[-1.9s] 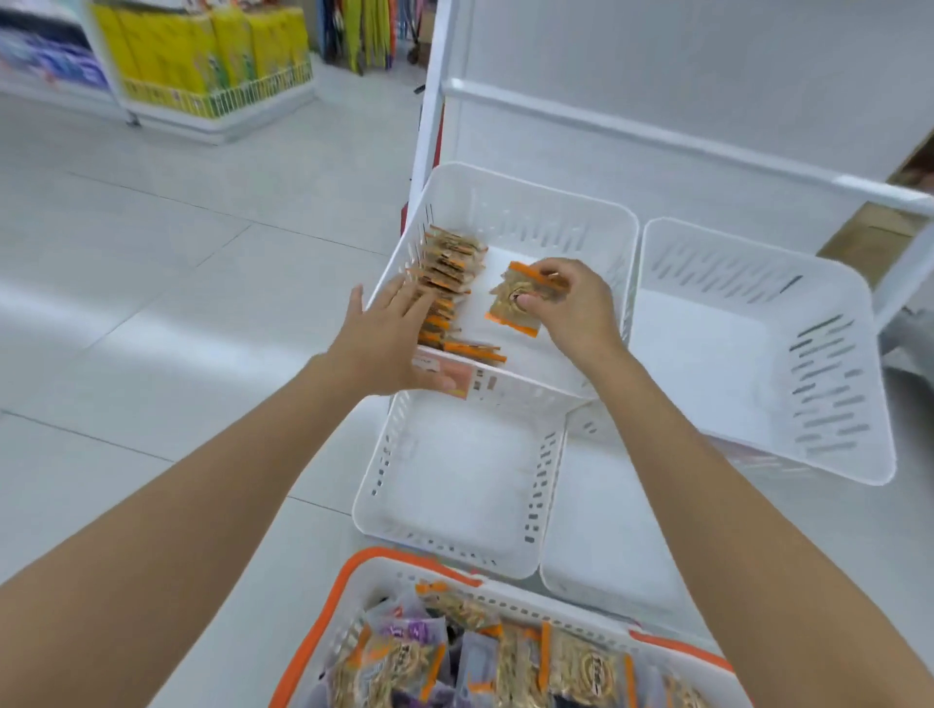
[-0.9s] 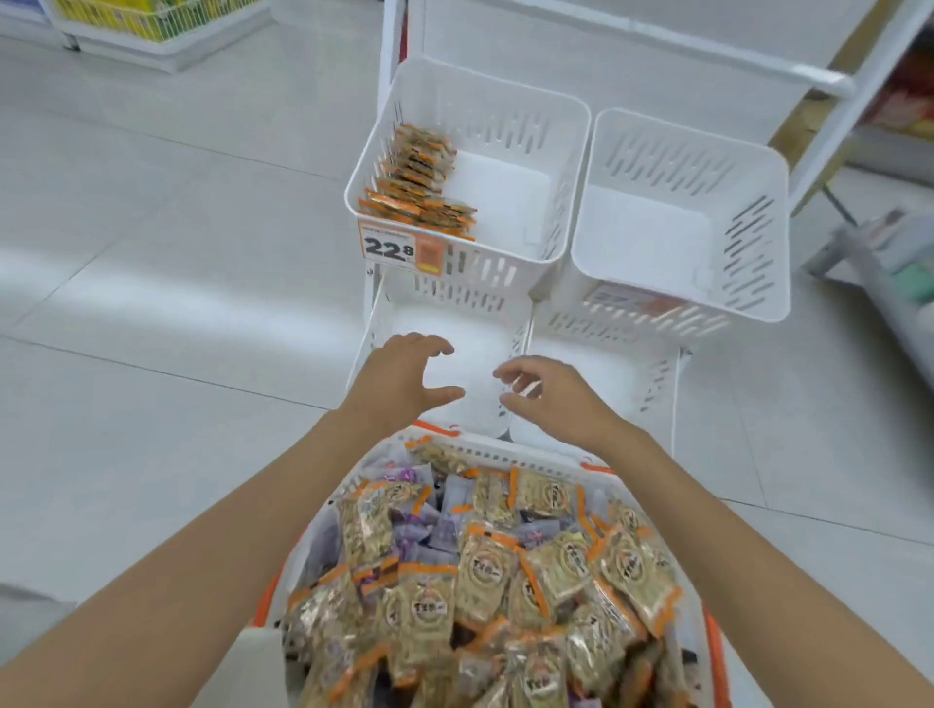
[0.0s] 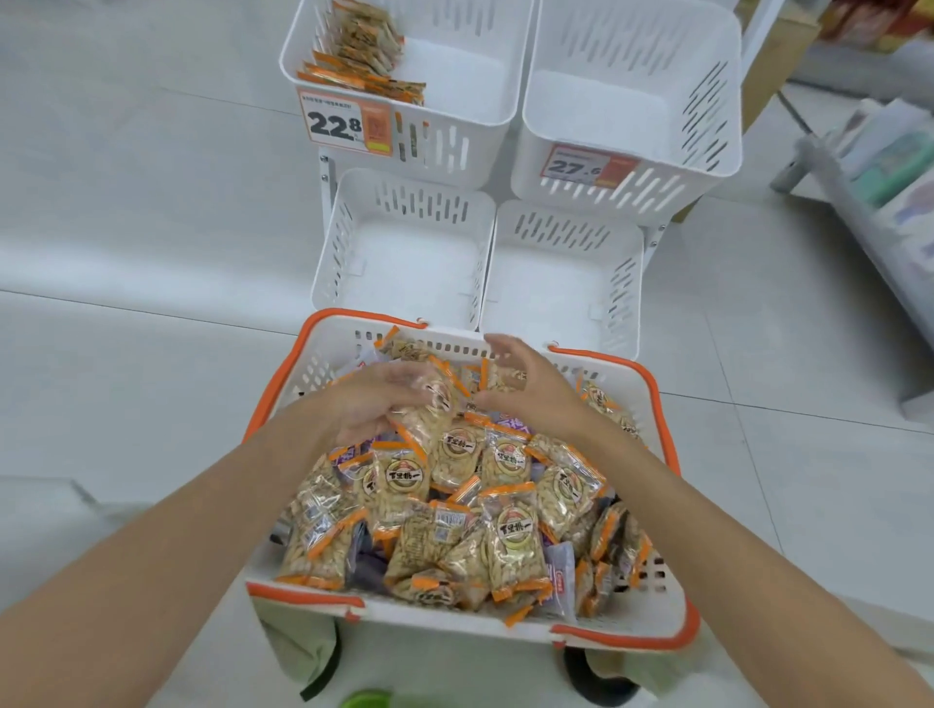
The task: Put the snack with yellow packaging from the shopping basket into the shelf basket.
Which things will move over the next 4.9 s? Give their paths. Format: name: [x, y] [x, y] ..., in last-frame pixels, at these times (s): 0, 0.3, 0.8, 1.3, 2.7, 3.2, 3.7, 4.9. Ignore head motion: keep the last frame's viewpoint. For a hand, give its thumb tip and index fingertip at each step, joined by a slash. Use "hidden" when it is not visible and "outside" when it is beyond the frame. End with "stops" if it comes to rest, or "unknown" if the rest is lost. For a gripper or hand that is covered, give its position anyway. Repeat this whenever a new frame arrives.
yellow snack packet: [426, 404] [408, 384] [405, 358] [392, 359] [417, 38] [403, 66] [407, 72] [407, 72]
yellow snack packet: [505, 377] [505, 377] [508, 377] [504, 364] [426, 24] [402, 52] [391, 13] hidden
yellow snack packet: hidden hidden hidden [465, 388] [465, 388] [465, 388] [465, 388] [355, 361]
left hand: [433, 401]/[438, 374] [410, 379]/[408, 348] [413, 353]/[380, 339] [404, 351]/[374, 335] [437, 106]/[391, 2] [387, 79]/[343, 21] [397, 140]/[382, 101] [375, 355]/[371, 346]
right hand: [471, 400]/[483, 336] [499, 433]/[516, 428] [505, 391]/[511, 356] [526, 355]/[515, 360] [428, 50]/[434, 19] [391, 73]/[397, 58] [426, 131]/[427, 90] [470, 367]/[471, 359]

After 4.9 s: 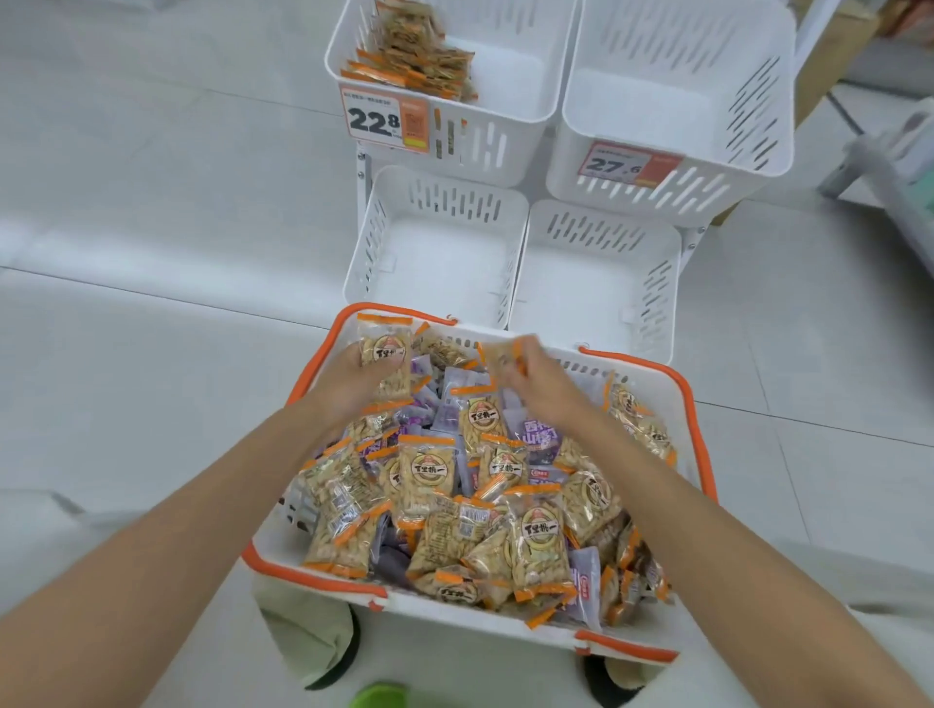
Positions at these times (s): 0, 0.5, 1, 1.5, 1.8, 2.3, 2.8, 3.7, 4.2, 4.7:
yellow snack packet: [385, 355] [402, 358] [413, 346] [445, 127] outside [451, 37] [457, 34] [457, 34] hidden hidden
yellow snack packet: [504, 361] [408, 355] [419, 345] [447, 122] outside [450, 40] [456, 41] [456, 41] hidden hidden
yellow snack packet: [480, 419] [482, 418] [447, 347] [441, 114] outside [446, 42] [453, 49] [453, 49] hidden hidden
yellow snack packet: hidden hidden hidden hidden hidden hidden hidden [616, 383] [514, 397] [487, 372]
yellow snack packet: hidden hidden hidden hidden hidden hidden hidden [597, 440] [582, 459] [503, 387]
left hand: [406, 349]/[402, 341] [422, 372]/[411, 348] [434, 331]/[439, 334] [467, 159]/[454, 116] [431, 49]/outside [422, 61]/[390, 1] [416, 49]/[399, 14] [565, 388]/[552, 369] [532, 403]/[509, 376] [508, 395]/[488, 364]
right hand: [499, 366]/[501, 357] [480, 409]/[483, 363] [466, 336]/[473, 322] [441, 125]/[439, 83] outside [423, 45]/[460, 16] [449, 52]/[458, 15] [594, 389]/[614, 387] [579, 464]/[602, 449] [569, 457]/[578, 423]

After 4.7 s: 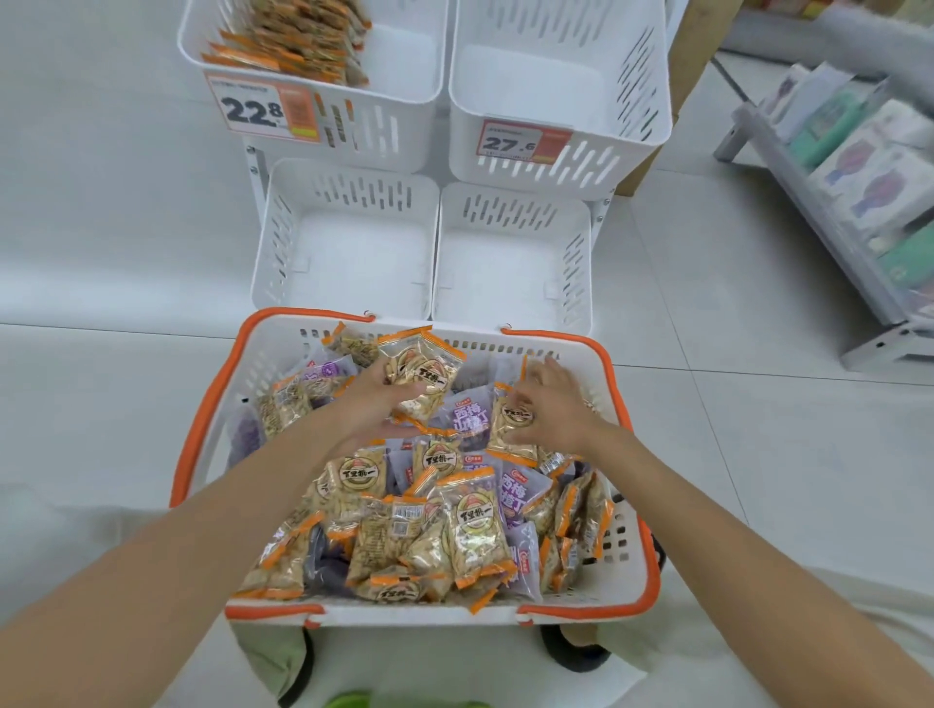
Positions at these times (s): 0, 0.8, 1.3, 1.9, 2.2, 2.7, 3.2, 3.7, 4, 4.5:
yellow snack packet: [409, 365] [413, 334] [361, 63] [380, 101] [367, 106] [369, 89] stops
yellow snack packet: [425, 378] [427, 342] [364, 65] [379, 98] [366, 104] [363, 86] [363, 86] hidden hidden hidden
yellow snack packet: [514, 423] [444, 340] [373, 72] [379, 96] [366, 101] [363, 83] [363, 83] hidden hidden hidden
yellow snack packet: [436, 461] [436, 461] [436, 461] [436, 461] [436, 461] [436, 461] [436, 461] [424, 376] [386, 388] [355, 372]
yellow snack packet: [474, 526] [474, 526] [474, 526] [474, 526] [474, 526] [474, 526] [474, 526] [474, 526] [472, 456] [376, 380]
left hand: [429, 386]/[409, 357] [453, 357]/[428, 327] [381, 132]/[364, 58] [335, 117]/[312, 52] [332, 115]/[312, 54] [347, 113]/[331, 53] [397, 364]/[388, 339] [427, 395]/[423, 396] [408, 392]/[383, 373] [385, 408]/[350, 349]
right hand: [500, 437]/[508, 403] [424, 350]/[435, 274] [363, 85]/[350, 49] [353, 89]/[356, 99] [356, 103]/[347, 92] [375, 66]/[361, 46] [451, 413]/[450, 395] [444, 397]/[449, 349] [470, 438]/[479, 434] [427, 488]/[424, 473]

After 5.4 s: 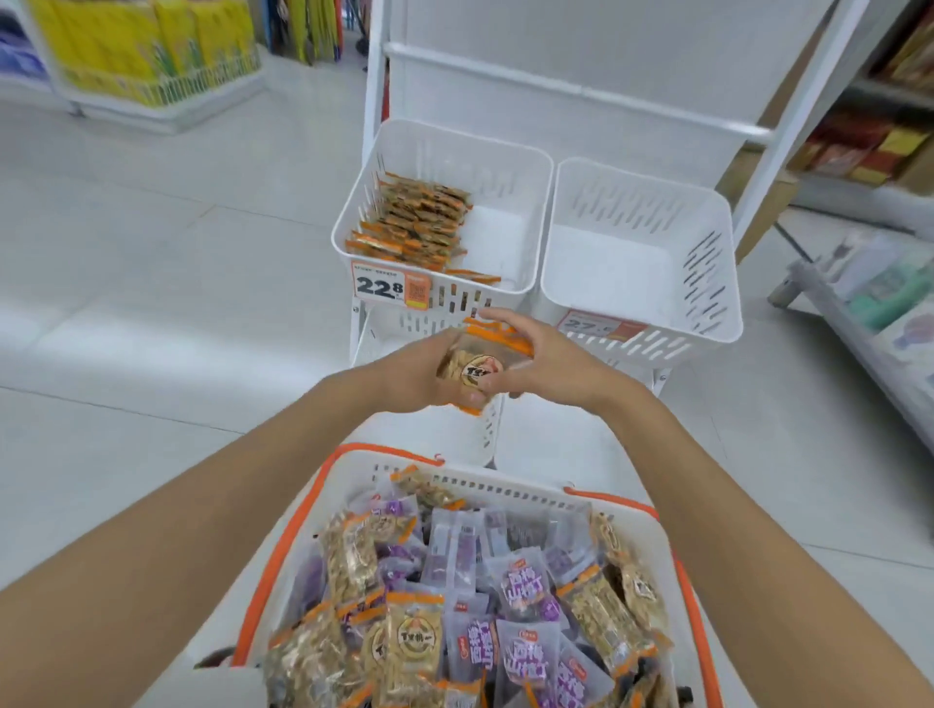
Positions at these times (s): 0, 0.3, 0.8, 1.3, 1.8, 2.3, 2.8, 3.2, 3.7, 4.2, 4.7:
yellow snack packet: [479, 363] [504, 211] [470, 266] [474, 263] [474, 263] hidden hidden hidden hidden hidden hidden
yellow snack packet: [479, 366] [505, 214] [470, 264] [474, 258] [474, 258] hidden hidden hidden hidden hidden hidden
yellow snack packet: [604, 619] [604, 619] [604, 619] [604, 619] [604, 619] [600, 606] [580, 598] [559, 590] [568, 564] [482, 531] [473, 544]
yellow snack packet: hidden hidden hidden hidden [681, 662] [681, 662] [681, 662] [681, 662] [629, 596] [603, 561] [528, 569]
left hand: [493, 405]/[487, 364] [466, 286]/[449, 202] [452, 289]/[428, 229] [459, 278]/[447, 229] [481, 516]/[469, 494] [506, 573]/[503, 546] [523, 568]/[520, 540] [510, 564]/[516, 532] [536, 584]/[533, 503] [490, 538]/[477, 502] [502, 504]/[508, 506]
right hand: [477, 380]/[473, 322] [507, 228]/[512, 196] [448, 260]/[466, 257] [469, 257]/[469, 232] [595, 542]/[586, 513] [603, 603]/[596, 554] [613, 548]/[604, 533] [575, 576]/[571, 548] [562, 550]/[552, 549] [595, 564]/[577, 526] [514, 548]/[503, 505]

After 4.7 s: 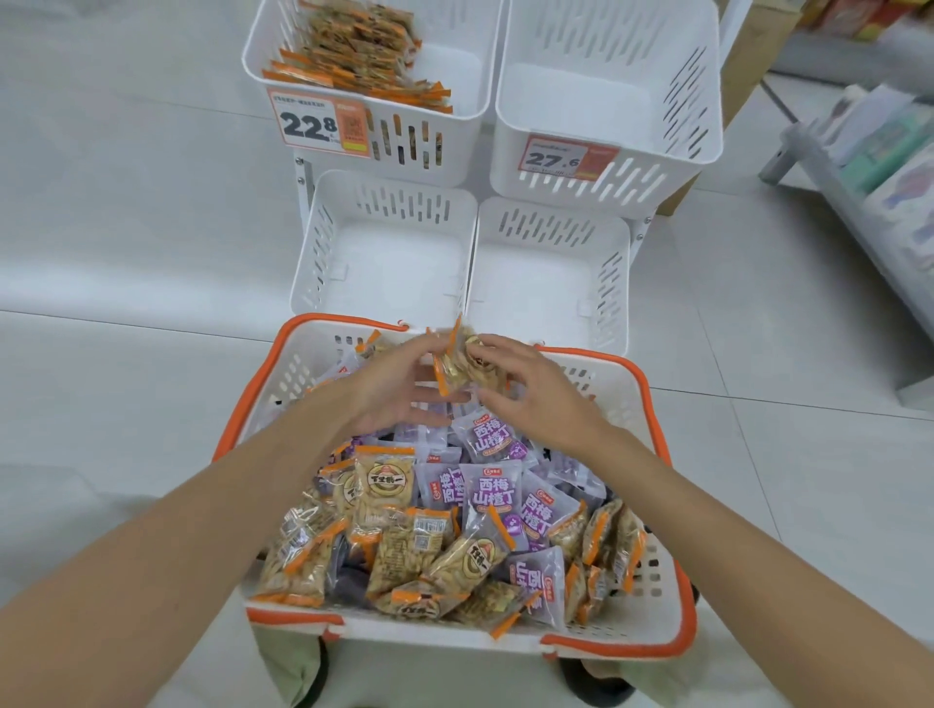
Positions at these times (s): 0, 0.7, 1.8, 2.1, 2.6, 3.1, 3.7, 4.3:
yellow snack packet: [430, 382] [363, 361] [413, 132] outside [417, 56] [418, 68] [427, 67] [427, 67]
yellow snack packet: [470, 362] [347, 397] [404, 97] outside [409, 38] [415, 64] [423, 76] [423, 76]
yellow snack packet: [316, 416] [316, 416] [316, 416] [316, 416] [316, 416] [316, 416] [316, 416] [295, 366]
left hand: [461, 347]/[472, 355] [377, 418]/[362, 398] [432, 182]/[427, 130] [435, 56]/outside [391, 101]/[366, 45] [393, 98]/[369, 42] [345, 281]/[333, 266] [269, 322]/[305, 369]
right hand: [478, 392]/[466, 353] [396, 389]/[401, 361] [419, 113]/[432, 30] [428, 17]/outside [390, 51]/[402, 68] [391, 89]/[414, 59] [396, 313]/[388, 297] [310, 382]/[303, 358]

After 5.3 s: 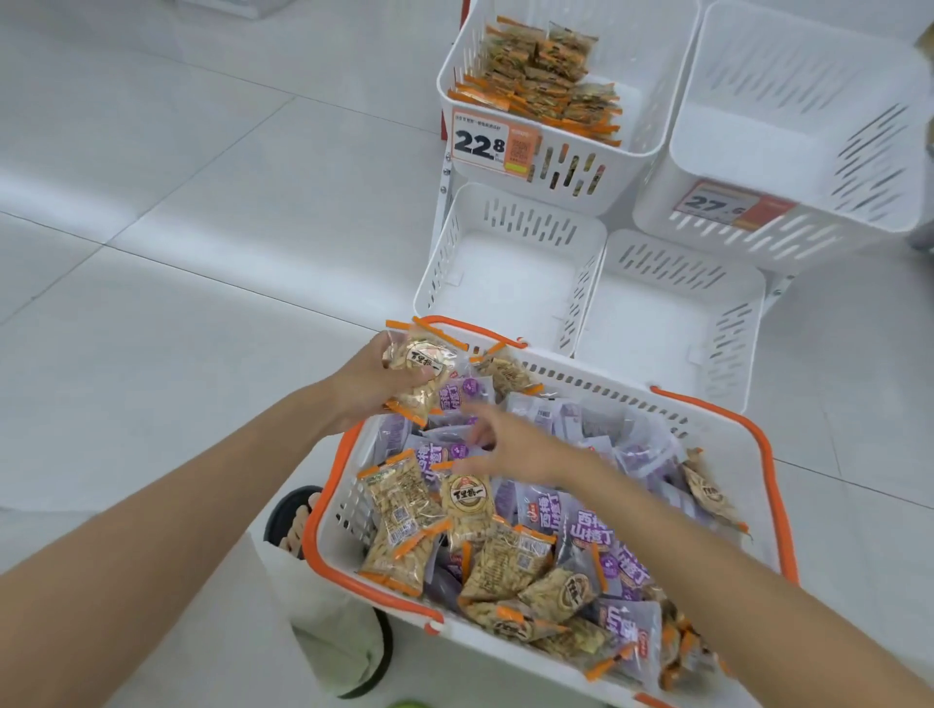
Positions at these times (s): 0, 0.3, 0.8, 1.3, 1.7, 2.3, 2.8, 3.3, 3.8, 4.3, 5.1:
yellow snack packet: [423, 369] [419, 351] [554, 183] [633, 25] [602, 65] [599, 68] [614, 60] stops
yellow snack packet: [467, 501] [499, 399] [559, 187] [632, 29] [598, 75] [597, 80] [605, 74] stops
yellow snack packet: [400, 491] [400, 491] [400, 491] [400, 491] [400, 491] [400, 491] [400, 491] [397, 492] [466, 355] [432, 378] [530, 342]
yellow snack packet: [505, 374] [505, 374] [505, 374] [505, 374] [505, 374] [505, 374] [505, 374] [505, 374] [498, 372] [490, 369] [546, 366]
left hand: [435, 374]/[419, 344] [436, 349]/[426, 324] [573, 234]/[555, 178] [569, 102]/[559, 24] [559, 111]/[543, 42] [560, 109]/[544, 44] [527, 256]/[515, 233] [391, 391]/[380, 369] [447, 385]/[437, 372] [418, 343]/[427, 364] [547, 372]/[553, 365]
right hand: [454, 469]/[456, 418] [502, 389]/[511, 383] [557, 159]/[562, 132] [626, 53]/[642, 8] [589, 88]/[586, 65] [573, 90]/[593, 50] [581, 252]/[571, 225] [401, 544]/[375, 474] [517, 340]/[502, 349] [502, 389]/[502, 380] [544, 370]/[537, 363]

